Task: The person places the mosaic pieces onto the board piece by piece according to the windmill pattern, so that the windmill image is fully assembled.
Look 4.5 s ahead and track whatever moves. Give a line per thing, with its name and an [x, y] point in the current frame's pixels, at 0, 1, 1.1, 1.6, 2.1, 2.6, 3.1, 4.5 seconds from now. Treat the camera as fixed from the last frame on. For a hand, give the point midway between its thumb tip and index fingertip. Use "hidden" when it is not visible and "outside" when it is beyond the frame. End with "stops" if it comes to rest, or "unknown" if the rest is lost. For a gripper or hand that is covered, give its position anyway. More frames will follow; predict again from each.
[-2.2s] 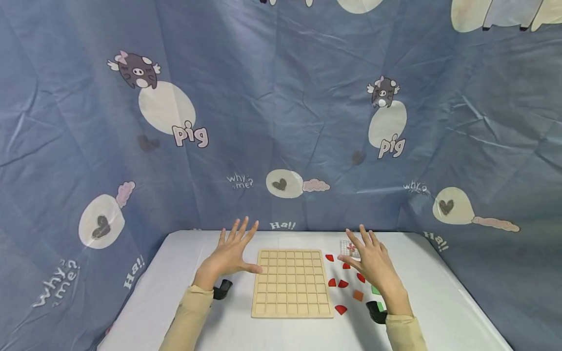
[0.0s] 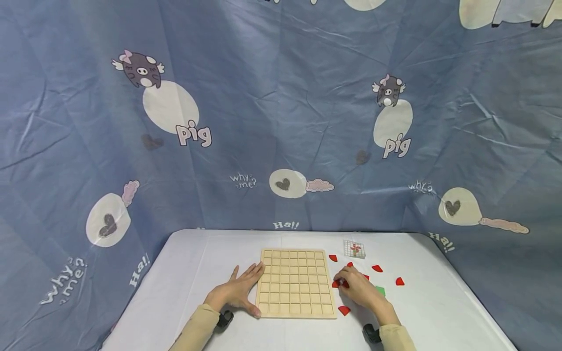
red quarter-circle mosaic piece: [335, 285] [336, 285] [336, 285] [336, 282] [343, 295] [343, 295] [343, 296] [343, 287]
right hand: [331, 284] [333, 285] [332, 285] [332, 282] [333, 279] [336, 289] [338, 295] [337, 288]

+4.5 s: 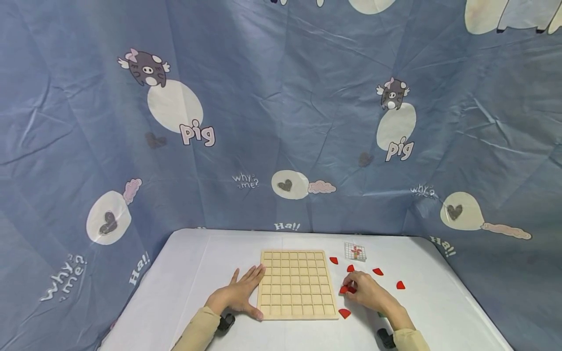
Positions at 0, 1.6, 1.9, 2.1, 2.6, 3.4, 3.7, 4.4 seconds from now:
red quarter-circle mosaic piece: [343, 290] [314, 259] [309, 260] [304, 259] [298, 260] [294, 262] stops
right hand: [338, 290] [309, 260] [304, 260] [300, 259] [292, 261] stops

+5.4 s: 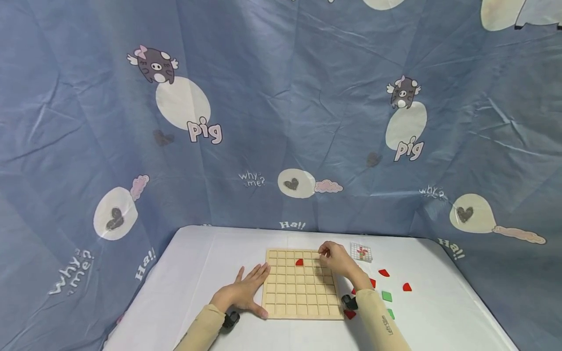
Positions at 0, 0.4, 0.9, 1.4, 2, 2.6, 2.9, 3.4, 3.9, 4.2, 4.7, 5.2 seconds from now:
red quarter-circle mosaic piece: [339, 260] [339, 260] [339, 260] [339, 260] [339, 261] [341, 263] [341, 262] [340, 260] [326, 257] [318, 259] [305, 264] [299, 269]
right hand: [315, 255] [333, 253] [338, 258] [335, 261] [335, 262] [335, 265] [335, 265] [333, 262] [320, 259] [312, 261] [298, 266] [294, 270]

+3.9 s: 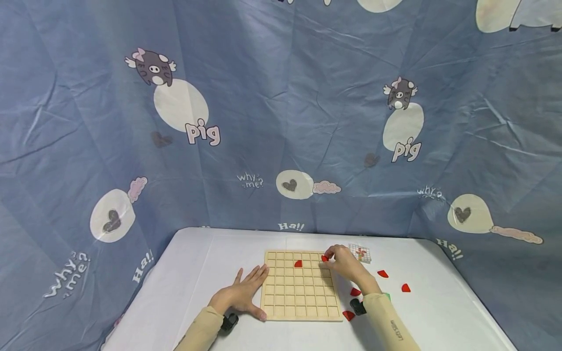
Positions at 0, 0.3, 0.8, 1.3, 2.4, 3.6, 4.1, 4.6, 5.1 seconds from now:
red quarter-circle mosaic piece: [325, 258] [317, 260] [304, 266] [298, 270] stops
right hand: [318, 261] [310, 262] [297, 267] [292, 272] [292, 272] [301, 266] [320, 263] [344, 264] [351, 268]

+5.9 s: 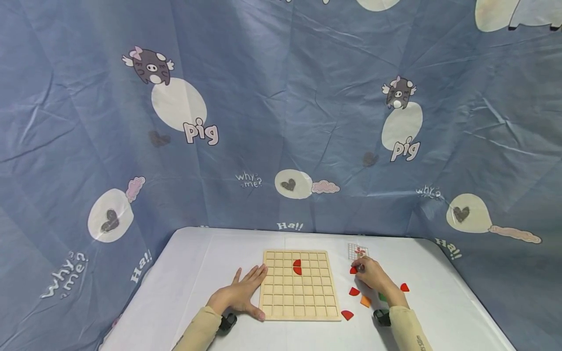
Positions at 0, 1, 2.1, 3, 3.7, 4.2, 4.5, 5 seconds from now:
red quarter-circle mosaic piece: [354, 270] [350, 270] [322, 267] [307, 271] stops
right hand: [349, 271] [346, 270] [316, 268] [303, 271] stops

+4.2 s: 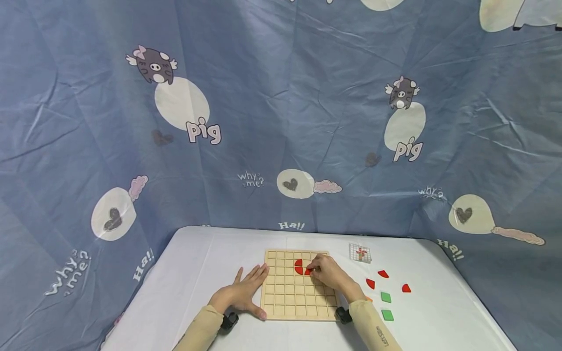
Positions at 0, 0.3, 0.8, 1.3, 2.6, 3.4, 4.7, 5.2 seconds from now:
right hand: [302, 271] [302, 272] [303, 271] [311, 270] [362, 283] stops

